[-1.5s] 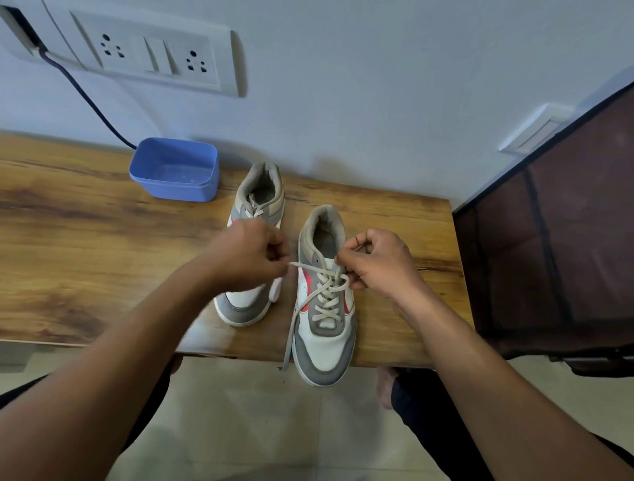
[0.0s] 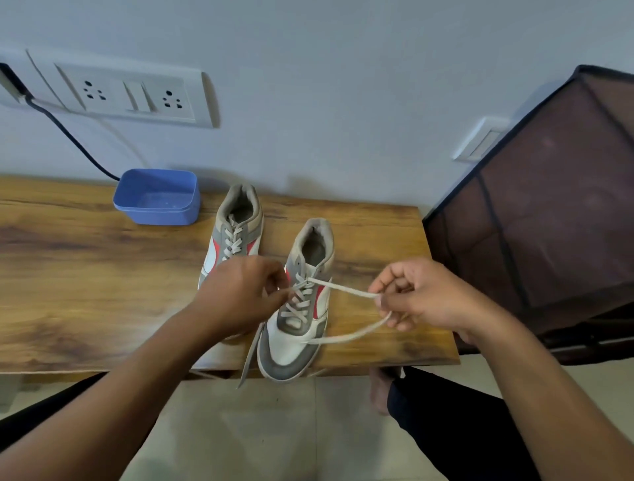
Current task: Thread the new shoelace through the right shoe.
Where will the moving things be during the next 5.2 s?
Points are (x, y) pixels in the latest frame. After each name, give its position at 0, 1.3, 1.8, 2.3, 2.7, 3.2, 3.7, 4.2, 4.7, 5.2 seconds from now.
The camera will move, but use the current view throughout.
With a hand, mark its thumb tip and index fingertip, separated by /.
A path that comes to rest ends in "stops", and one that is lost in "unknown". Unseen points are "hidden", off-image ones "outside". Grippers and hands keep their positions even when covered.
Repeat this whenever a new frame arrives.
off-white shoelace: (337, 289) (313, 270) (311, 275) (308, 276) (311, 288) (303, 287) (302, 288) (302, 286) (299, 291) (309, 294)
left hand: (296, 293)/(287, 291) (292, 262)/(296, 259) (297, 285)/(290, 290) (305, 298)/(305, 300) (289, 253)/(296, 255) (291, 265)/(292, 263) (290, 266)/(292, 265) (295, 265)/(294, 264) (297, 265)/(293, 264) (299, 269)/(299, 273)
right hand: (378, 302)/(373, 294) (358, 250)/(356, 259) (334, 257)/(340, 256) (304, 231)/(322, 218) (336, 229)/(344, 219) (311, 263)/(313, 263) (308, 259)/(309, 260) (305, 262)/(306, 261) (304, 262)/(305, 266) (308, 264)/(315, 257)

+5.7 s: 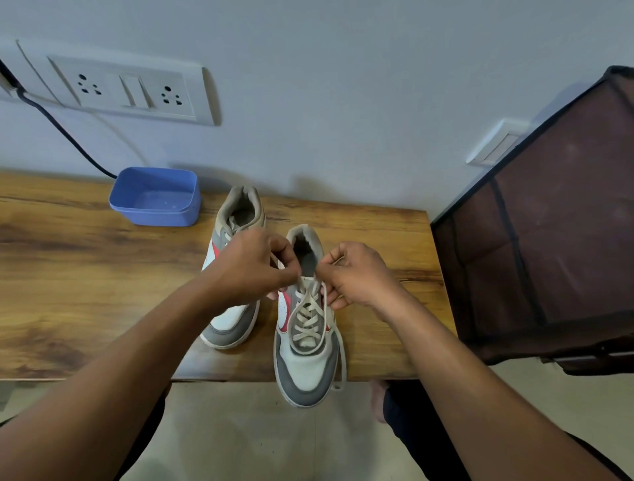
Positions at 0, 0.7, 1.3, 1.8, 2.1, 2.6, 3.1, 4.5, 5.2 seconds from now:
white and grey sneaker: (306, 321) (301, 322) (301, 323) (301, 324) (299, 325) (299, 326) (298, 326) (298, 327) (294, 336)
off-white shoelace: (310, 303) (306, 304) (306, 309) (305, 311) (303, 310) (302, 309) (302, 307) (295, 307) (302, 332)
left hand: (294, 269)/(295, 272) (280, 278)/(279, 281) (299, 283)/(296, 279) (288, 287)/(290, 278) (277, 293)/(276, 298) (274, 283)/(262, 288) (280, 290)/(272, 298) (279, 280)/(274, 284) (304, 309)/(305, 318)
right hand: (319, 271)/(321, 268) (316, 274)/(317, 272) (315, 276)/(316, 271) (313, 276)/(315, 272) (310, 276)/(311, 273) (310, 280)/(312, 275) (310, 280)/(313, 276) (310, 279)/(312, 278) (306, 293)/(313, 288)

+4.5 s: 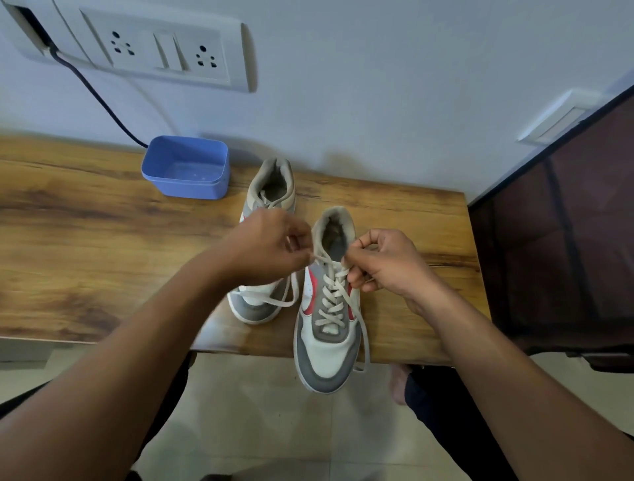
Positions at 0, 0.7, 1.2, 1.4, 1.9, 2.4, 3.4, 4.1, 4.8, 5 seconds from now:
off-white shoelace: (331, 286) (343, 312) (338, 288) (340, 288) (344, 289) (335, 277) (333, 277) (333, 275) (335, 283) (335, 284)
left hand: (315, 257)/(310, 261) (345, 288)/(346, 297) (324, 266)/(339, 257) (319, 266)/(332, 256) (318, 268)/(338, 253) (329, 285)/(328, 272) (321, 246)/(317, 247) (305, 240)/(301, 246) (314, 263)/(314, 266) (316, 263)/(316, 266)
right hand: (345, 258)/(347, 257) (343, 272)/(350, 267) (394, 265)/(390, 263) (346, 305)/(356, 300) (345, 286)/(349, 295) (345, 270)/(346, 280) (335, 245)/(328, 240) (327, 242)/(325, 231) (336, 259)/(328, 243) (336, 257)/(328, 242)

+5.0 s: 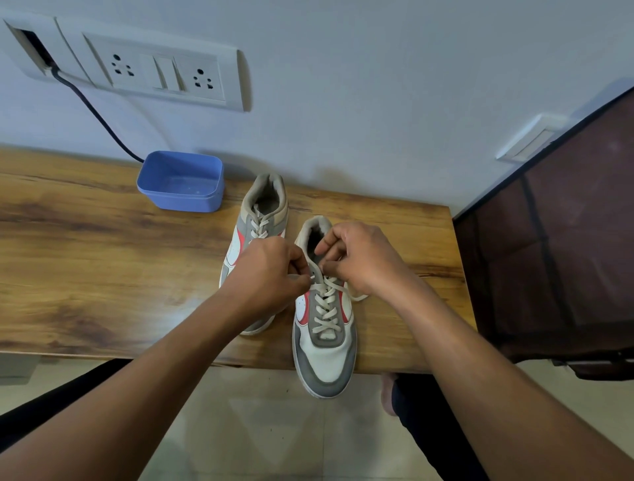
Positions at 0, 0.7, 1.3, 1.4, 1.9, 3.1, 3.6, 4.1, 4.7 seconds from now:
white and grey sneaker: (324, 312) (323, 313) (326, 313) (325, 313) (326, 315) (321, 317) (320, 325) stops
left hand: (306, 275)/(306, 277) (306, 264)/(307, 271) (310, 269)/(311, 274) (309, 269)/(308, 274) (310, 272)/(310, 275) (308, 275)/(317, 258) (301, 286)/(307, 275) (301, 299)/(307, 280) (307, 270)/(313, 278)
right hand: (326, 269)/(318, 255) (321, 270)/(317, 255) (327, 266)/(317, 255) (320, 267)/(320, 254) (317, 270)/(316, 250) (327, 273)/(318, 254) (325, 289)/(313, 265) (323, 274)/(320, 252) (333, 274)/(328, 261)

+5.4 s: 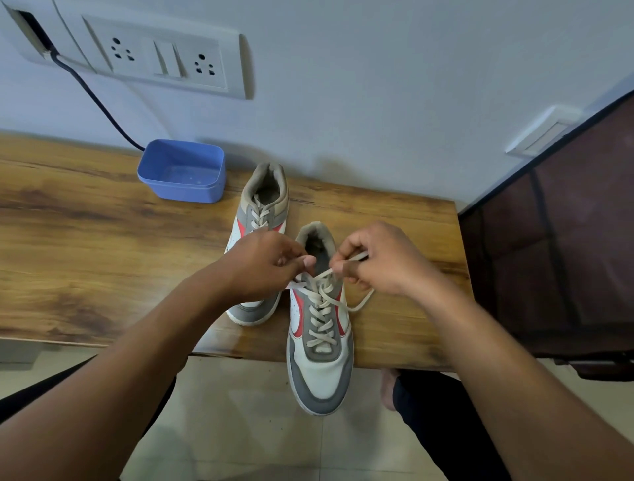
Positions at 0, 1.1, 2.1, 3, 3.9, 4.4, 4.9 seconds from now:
white and grey sneaker: (319, 322) (316, 324) (309, 330) (306, 331) (313, 335) (297, 332) (299, 333)
off-white shoelace: (321, 297) (318, 298) (311, 303) (311, 312) (319, 314) (304, 312) (306, 312)
left hand: (315, 255)/(313, 270) (313, 246)/(308, 272) (313, 232)/(302, 280) (293, 294)/(293, 282) (290, 295)/(290, 258) (291, 292)/(294, 254) (288, 286)/(290, 251)
right hand: (335, 263)/(336, 263) (319, 263)/(315, 259) (340, 259)/(339, 259) (309, 294)/(305, 281) (316, 274)/(327, 288) (303, 290)/(304, 283) (310, 273)/(321, 289)

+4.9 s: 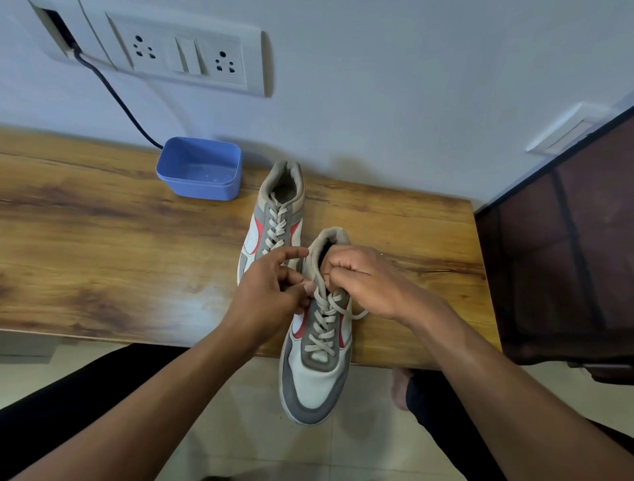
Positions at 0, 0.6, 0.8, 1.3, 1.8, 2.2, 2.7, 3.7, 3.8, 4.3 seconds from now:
white and grey sneaker: (318, 331) (316, 331) (316, 330) (320, 333) (323, 339) (322, 343) (321, 341) (324, 332) (324, 332) (332, 312)
off-white shoelace: (325, 310) (323, 307) (323, 307) (326, 307) (339, 318) (334, 339) (332, 334) (332, 303) (332, 302) (336, 284)
left hand: (307, 284)/(309, 249) (315, 285)/(319, 273) (308, 287)/(319, 271) (298, 287)/(319, 275) (349, 302)/(358, 294) (351, 310)/(356, 305) (348, 296)/(349, 303) (310, 285)/(316, 262) (314, 283)/(322, 267) (314, 267)/(313, 269)
right hand: (329, 271)/(340, 288) (321, 278)/(326, 285) (322, 279)/(327, 285) (339, 271)/(344, 283) (367, 333)/(372, 339) (355, 348)/(358, 358) (363, 331)/(360, 341) (351, 285)/(360, 297) (353, 283)/(359, 293) (370, 272)/(369, 285)

